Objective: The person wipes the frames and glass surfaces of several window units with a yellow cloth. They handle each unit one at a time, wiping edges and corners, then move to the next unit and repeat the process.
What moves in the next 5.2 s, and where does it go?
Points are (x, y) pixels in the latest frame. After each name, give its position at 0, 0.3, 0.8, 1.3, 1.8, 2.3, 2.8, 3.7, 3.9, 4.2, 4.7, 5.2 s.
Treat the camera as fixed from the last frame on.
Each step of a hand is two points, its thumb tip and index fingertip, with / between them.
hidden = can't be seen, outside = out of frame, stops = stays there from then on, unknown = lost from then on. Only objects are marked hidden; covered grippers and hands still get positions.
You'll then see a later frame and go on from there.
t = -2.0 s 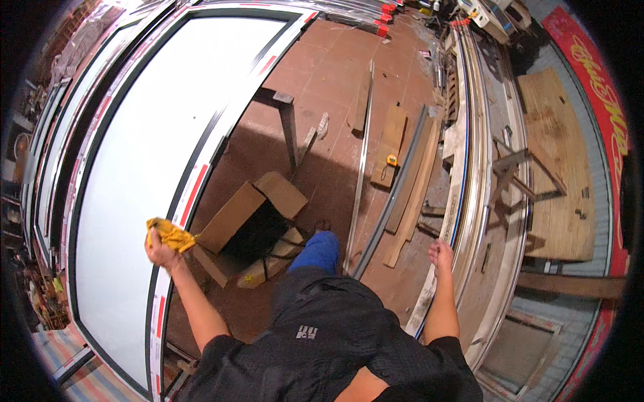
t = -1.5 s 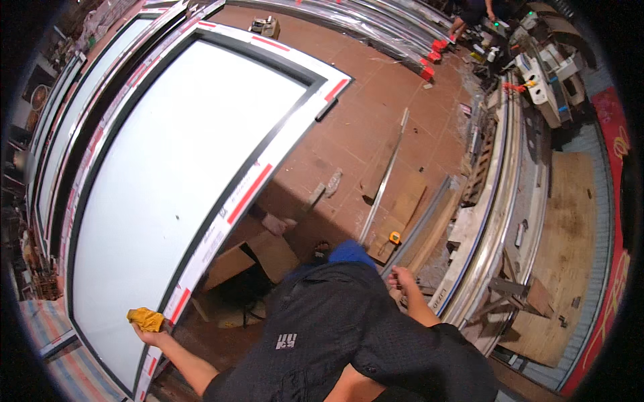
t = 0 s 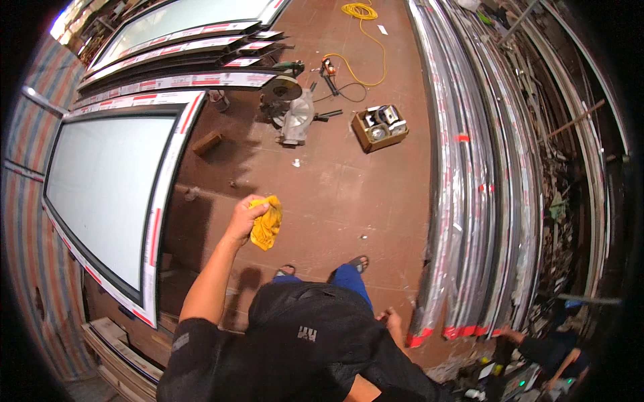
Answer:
yellow cloth: (266, 223) (275, 285) (362, 134) (390, 124) (394, 106) outside outside outside outside outside outside outside
left hand: (262, 208)/(262, 205) (279, 264)/(269, 264) (368, 122)/(361, 124) (389, 112)/(380, 114) (390, 99)/(384, 105) outside outside outside outside outside outside outside
right hand: (393, 305)/(386, 309) (437, 277)/(431, 281) (474, 190)/(469, 195) (493, 139)/(492, 144) (450, 50)/(449, 54) outside outside outside outside outside outside outside

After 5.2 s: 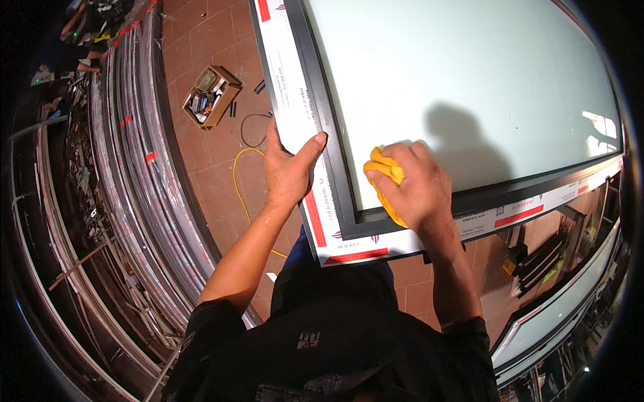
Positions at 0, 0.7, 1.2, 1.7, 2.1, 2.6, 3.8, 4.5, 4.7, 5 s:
yellow cloth: (385, 181) (367, 180) (372, 172) (380, 177) (438, 167) (366, 182) (359, 198) outside outside (320, 1)
left hand: (324, 136)/(292, 116) (320, 135)/(292, 116) (324, 136)/(290, 116) (325, 137)/(289, 114) (326, 137)/(290, 114) (324, 136)/(293, 114) (322, 142)/(290, 120) (327, 149)/(287, 126) stops
right hand: (379, 174)/(386, 156) (373, 192)/(373, 166) (378, 185)/(389, 157) (385, 169)/(395, 146) (437, 165)/(444, 155) (362, 171)/(370, 162) (353, 165)/(350, 156) outside outside outside

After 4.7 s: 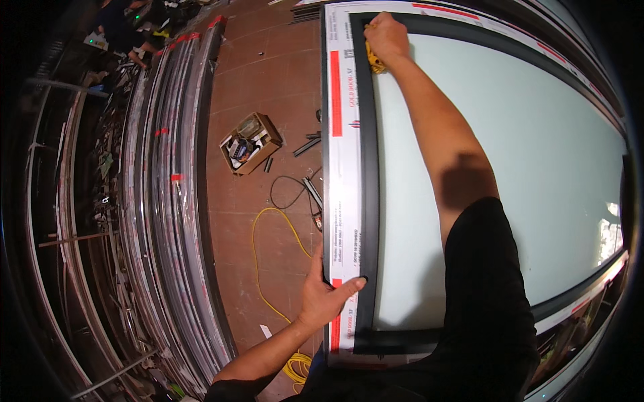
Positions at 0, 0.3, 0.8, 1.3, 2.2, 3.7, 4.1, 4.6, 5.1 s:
yellow cloth: (374, 57) (388, 105) (406, 214) (394, 330) (371, 52) (387, 321) (442, 318) (376, 323) (382, 333)
left hand: (362, 279)/(329, 239) (362, 278)/(328, 238) (367, 268)/(339, 232) (364, 267)/(341, 232) (359, 281)/(330, 243) (367, 269)/(338, 231) (364, 265)/(331, 230) (353, 261)/(332, 235) (342, 257)/(325, 233)
right hand: (368, 29)/(374, 24) (372, 27)/(373, 32) (400, 192)/(396, 191) (385, 324)/(384, 314) (384, 21)/(386, 24) (383, 327)/(388, 314) (441, 322)/(446, 312) (379, 329)/(378, 318) (397, 332)/(389, 330)

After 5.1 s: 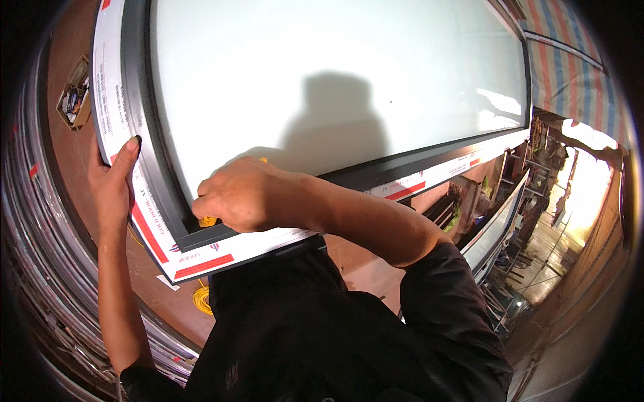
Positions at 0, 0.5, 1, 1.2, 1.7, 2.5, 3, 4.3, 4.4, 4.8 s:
yellow cloth: (208, 218) (429, 148) (475, 132) (437, 138) (198, 192) (187, 45) outside outside outside outside
left hand: (131, 140)/(117, 124) (91, 167)/(74, 163) (92, 160)/(74, 165) (110, 145)/(97, 140) (142, 130)/(115, 118) (143, 135)/(120, 120) (143, 150)/(118, 132) (115, 166)/(100, 156) (116, 164)/(102, 155) (125, 155)/(111, 144)
right hand: (227, 210)/(216, 211) (436, 151)/(430, 145) (479, 135)/(477, 128) (446, 142)/(440, 133) (199, 200)/(201, 185) (167, 23)/(182, 15) unknown

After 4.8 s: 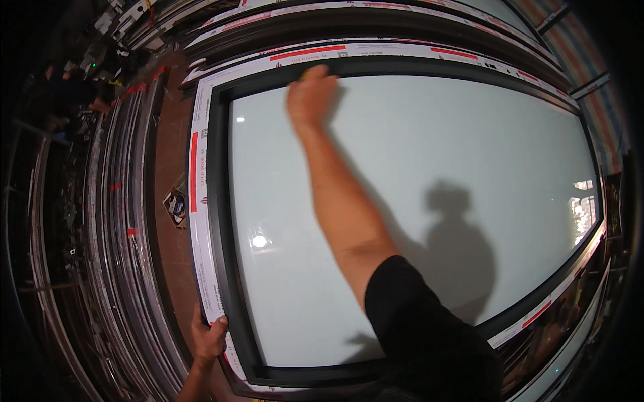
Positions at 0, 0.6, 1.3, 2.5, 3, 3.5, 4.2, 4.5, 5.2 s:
yellow cloth: (306, 77) (226, 160) (274, 352) (482, 378) (563, 260) (546, 136) (523, 101) (480, 88) (311, 264)
left hand: (225, 315)/(214, 298) (222, 304)/(216, 290) (224, 265)/(223, 250) (206, 282)/(184, 278) (305, 294)/(271, 282) (351, 289)/(313, 283) (358, 300)/(320, 293) (369, 296)/(329, 291) (385, 282)/(341, 276)
right hand: (300, 85)/(311, 79) (234, 173)/(227, 161) (272, 361)/(273, 339) (488, 380)/(493, 365) (572, 262)/(569, 243) (553, 129)/(553, 126) (527, 92)/(527, 94) (489, 80)/(494, 85) (317, 254)/(292, 237)

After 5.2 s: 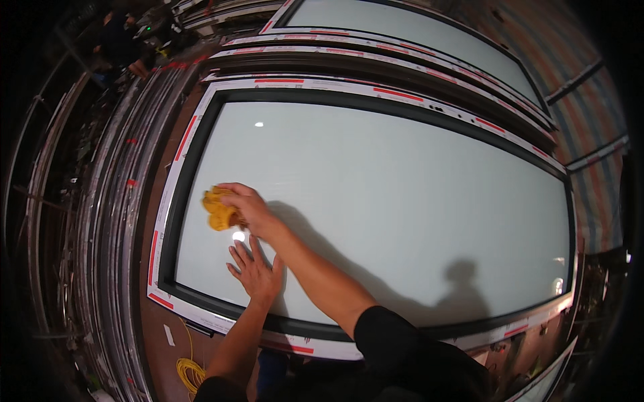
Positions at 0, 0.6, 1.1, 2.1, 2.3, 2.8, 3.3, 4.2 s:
yellow cloth: (221, 208) (326, 375) outside outside outside outside outside hidden
left hand: (281, 258)/(249, 238) (266, 267)/(257, 241) (242, 302)/(235, 271) (254, 307)/(245, 269) (255, 300)/(248, 263) outside outside outside
right hand: (224, 200)/(218, 189) (337, 381)/(347, 360) outside/(301, 401) outside outside outside outside unknown

